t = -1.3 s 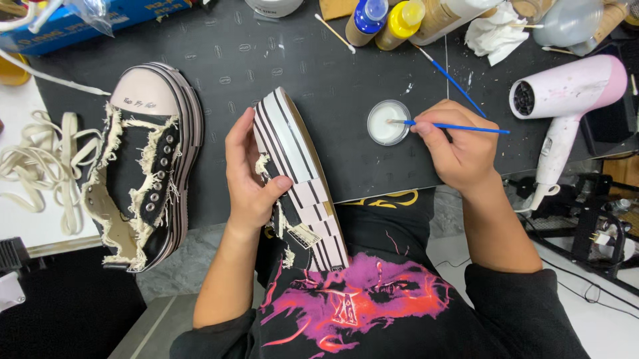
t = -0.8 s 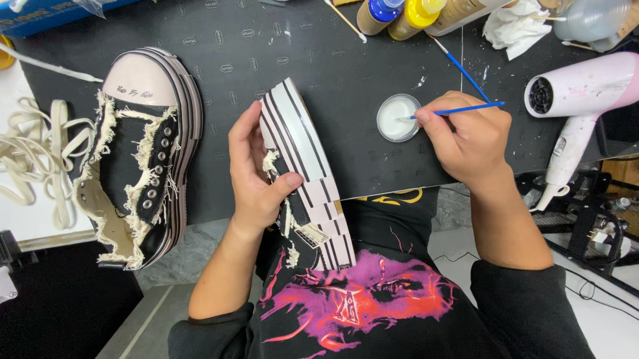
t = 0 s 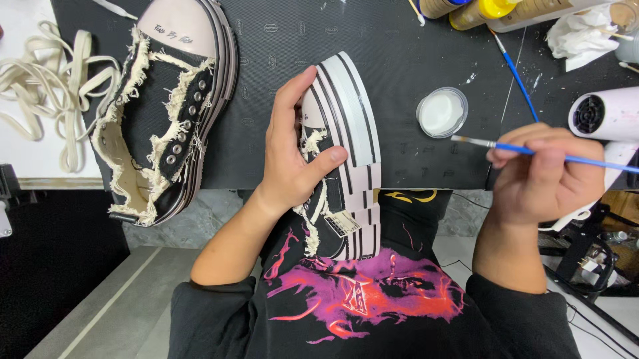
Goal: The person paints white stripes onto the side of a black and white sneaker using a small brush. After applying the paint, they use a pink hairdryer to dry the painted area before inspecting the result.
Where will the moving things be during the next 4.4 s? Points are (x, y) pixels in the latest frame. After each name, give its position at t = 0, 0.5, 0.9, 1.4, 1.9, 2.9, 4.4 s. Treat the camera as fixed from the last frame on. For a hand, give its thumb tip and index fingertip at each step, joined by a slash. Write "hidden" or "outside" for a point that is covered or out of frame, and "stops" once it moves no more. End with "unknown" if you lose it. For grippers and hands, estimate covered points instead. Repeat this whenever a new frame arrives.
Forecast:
small blue-handled paintbrush: (549, 155) (480, 215) (471, 225) (471, 233) (475, 233) (486, 188) (467, 237)
left hand: (342, 152)/(307, 79) (338, 163)/(303, 87) (337, 167)/(302, 87) (339, 168)/(303, 90) (339, 170)/(303, 89) (329, 166)/(290, 91) (338, 169)/(302, 87)
right hand: (552, 144)/(538, 143) (461, 210)/(448, 194) (441, 217)/(433, 200) (442, 220)/(436, 206) (446, 220)/(439, 206) (460, 184)/(439, 176) (433, 219)/(432, 204)

